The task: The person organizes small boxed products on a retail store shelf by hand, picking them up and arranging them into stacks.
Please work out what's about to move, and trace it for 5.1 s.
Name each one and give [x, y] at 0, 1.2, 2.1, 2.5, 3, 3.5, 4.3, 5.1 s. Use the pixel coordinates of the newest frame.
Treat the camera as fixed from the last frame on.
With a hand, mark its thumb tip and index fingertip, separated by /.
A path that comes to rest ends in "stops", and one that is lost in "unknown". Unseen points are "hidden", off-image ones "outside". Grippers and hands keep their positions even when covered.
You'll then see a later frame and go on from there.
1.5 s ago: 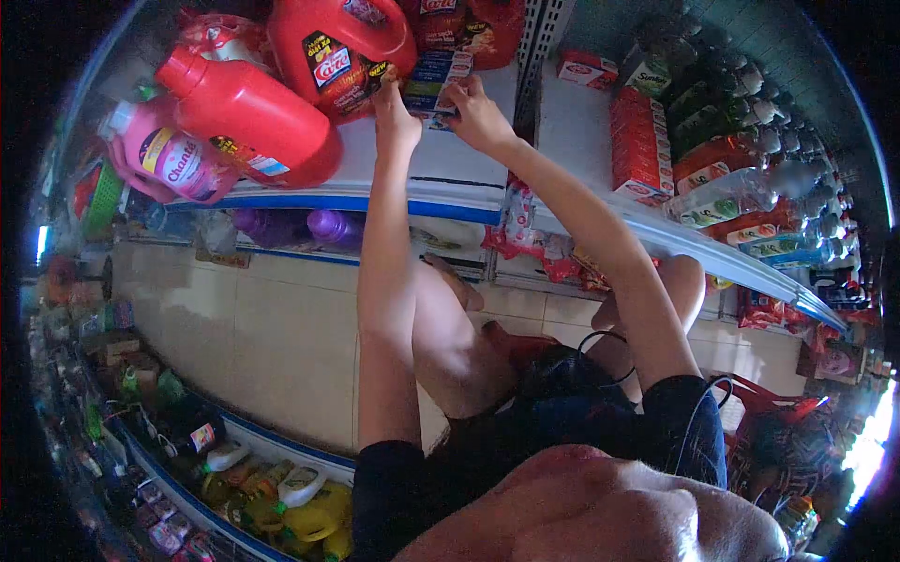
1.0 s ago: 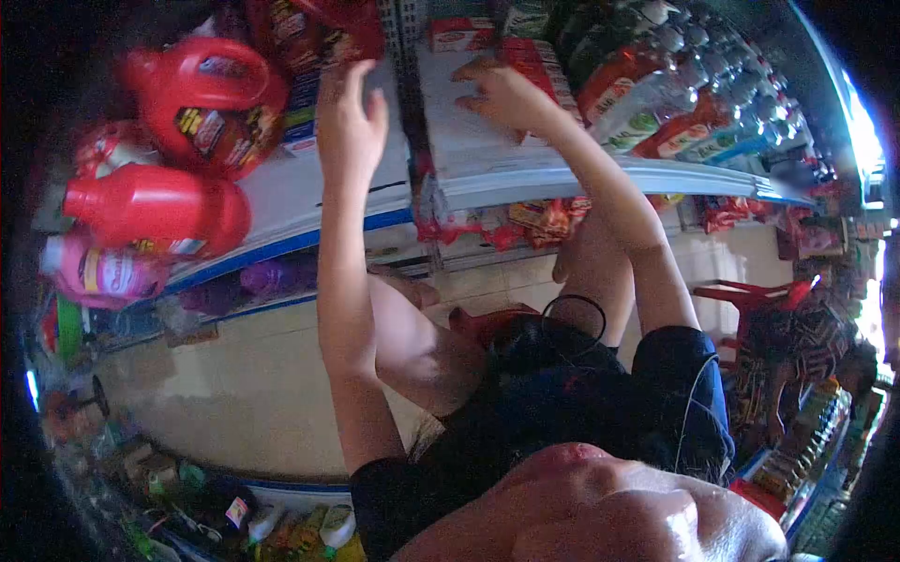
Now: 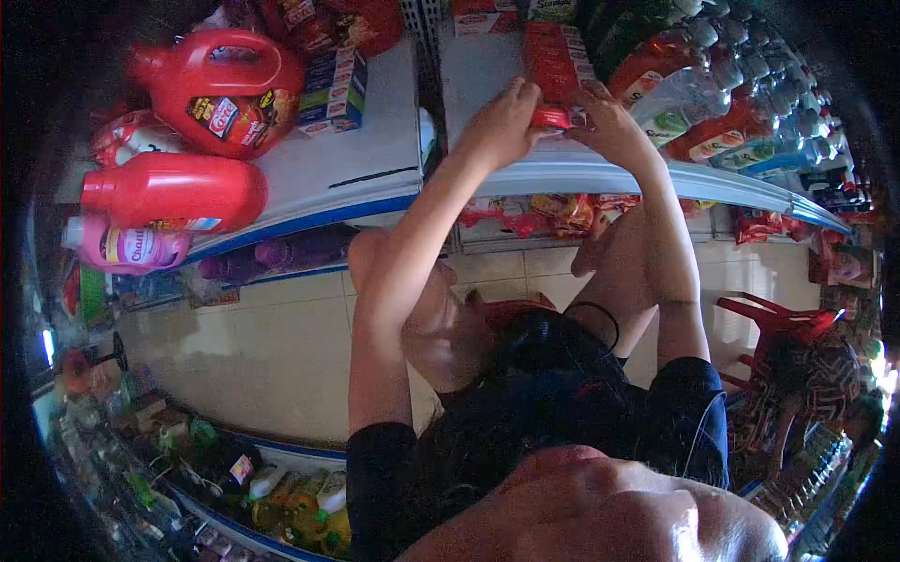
stack of red soap boxes: [554, 117] [386, 44] stops
stack of red soap boxes: [560, 91] [560, 91] [566, 103] [558, 103] [430, 66] [386, 53] hidden hidden
left hand: [540, 131]/[533, 97] [418, 64]/[397, 36] [550, 120]/[550, 86] [536, 113]/[539, 89] [403, 84]/[398, 51] [405, 89]/[391, 49] [431, 78]/[413, 41] [528, 100]/[536, 73]
right hand: [569, 128]/[563, 95] [402, 46]/[398, 33] [588, 119]/[594, 113] [575, 121]/[583, 90] [439, 77]/[441, 48] [402, 60]/[396, 38] [510, 63]/[507, 41] [565, 101]/[578, 70]

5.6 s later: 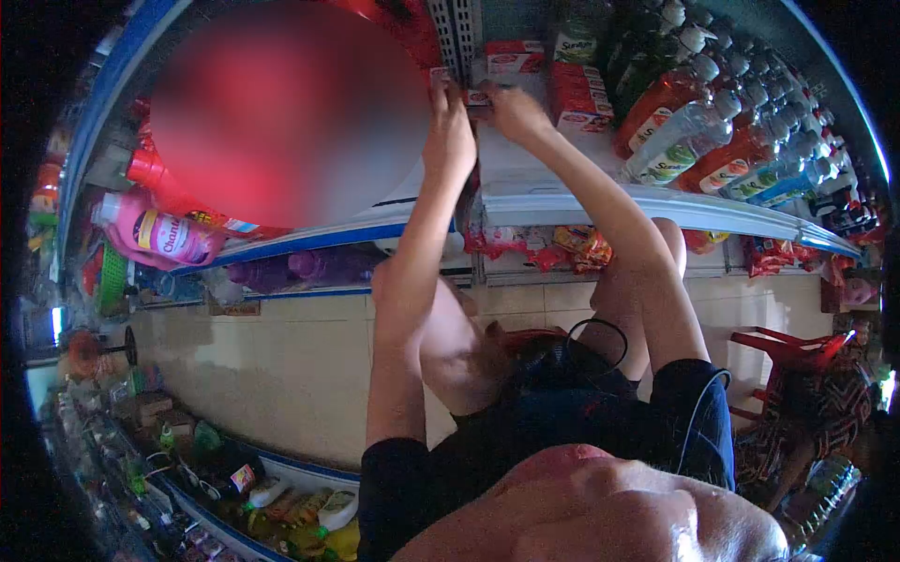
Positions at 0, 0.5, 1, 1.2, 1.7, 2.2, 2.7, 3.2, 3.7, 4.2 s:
stack of red soap boxes: [470, 97] [432, 92] hidden hidden hidden hidden [425, 95] stops
stack of red soap boxes: [582, 112] [582, 112] [582, 112] [582, 112] [586, 117] [514, 117] [435, 114] [438, 111] hidden hidden
left hand: [463, 115]/[450, 84] [448, 105]/[426, 82] [456, 115]/[438, 83] [508, 121]/[512, 81] [565, 137]/[574, 109] [501, 125]/[496, 106] [423, 126]/[413, 97] [437, 131]/[423, 104] [486, 131]/[476, 90] [565, 128]/[573, 91]
right hand: [483, 110]/[484, 93] [450, 98]/[451, 91] [495, 109]/[493, 92] [573, 118]/[572, 109] [598, 135]/[597, 113] [530, 130]/[535, 110] [441, 124]/[443, 100] [445, 121]/[450, 91] [508, 112]/[509, 84] [588, 121]/[586, 98]

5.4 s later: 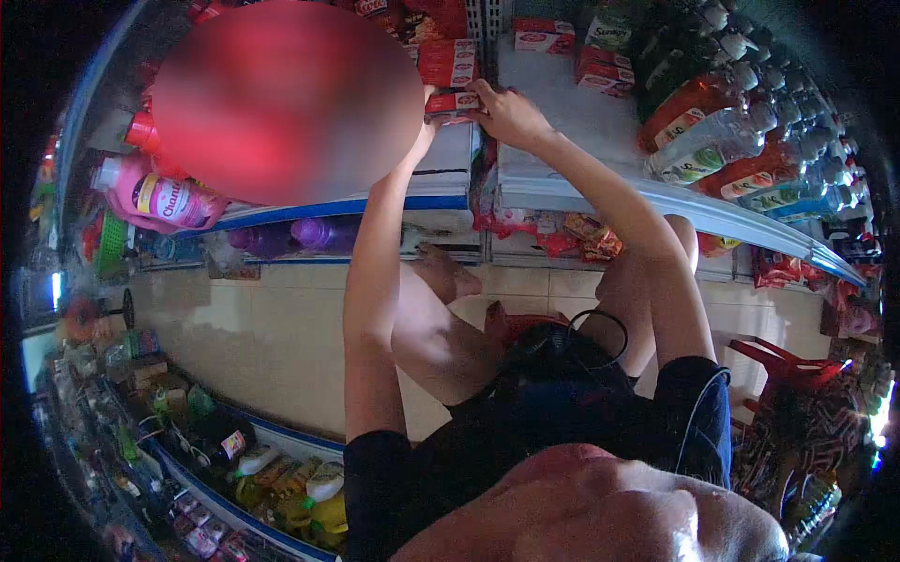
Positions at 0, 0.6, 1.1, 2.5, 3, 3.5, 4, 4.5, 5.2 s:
stack of red soap boxes: [605, 77] [605, 77] [604, 75] [437, 122] [440, 117] [440, 112] [440, 107] stops
stack of red soap boxes: [605, 58] [605, 58] [605, 58] [605, 58] [605, 58] [605, 58] [602, 64] [504, 119] [436, 125]
left hand: [441, 117]/[433, 90] [439, 115]/[427, 81] [553, 99]/[554, 54] [427, 136]/[416, 116] [422, 129]/[411, 100] [524, 92]/[525, 53] [587, 66]/[590, 49] [482, 131]/[481, 104] [431, 144]/[407, 119]
right hand: [474, 114]/[476, 85] [481, 112]/[480, 84] [601, 90]/[605, 58] [457, 133]/[453, 105] [459, 125]/[461, 98] [594, 84]/[594, 61] [607, 79]/[615, 60] [528, 131]/[524, 96] [466, 149]/[459, 114]

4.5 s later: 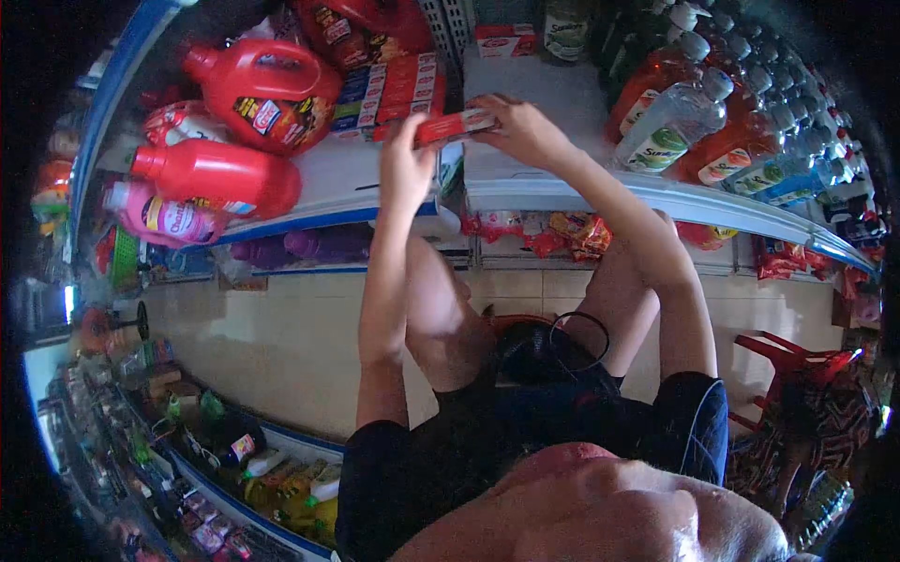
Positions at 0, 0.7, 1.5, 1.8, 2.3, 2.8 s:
stack of red soap boxes: [454, 126] [402, 138] stops
left hand: [434, 141]/[429, 115] [399, 156]/[375, 135] [485, 186]/[491, 158] [512, 200]/[515, 173] [519, 206]/[517, 171] [527, 213]/[520, 169]
right hand: [479, 135]/[471, 102] [427, 158]/[418, 127] [528, 183]/[527, 148] [529, 197]/[532, 165] [525, 217]/[536, 181] [574, 223]/[576, 202]

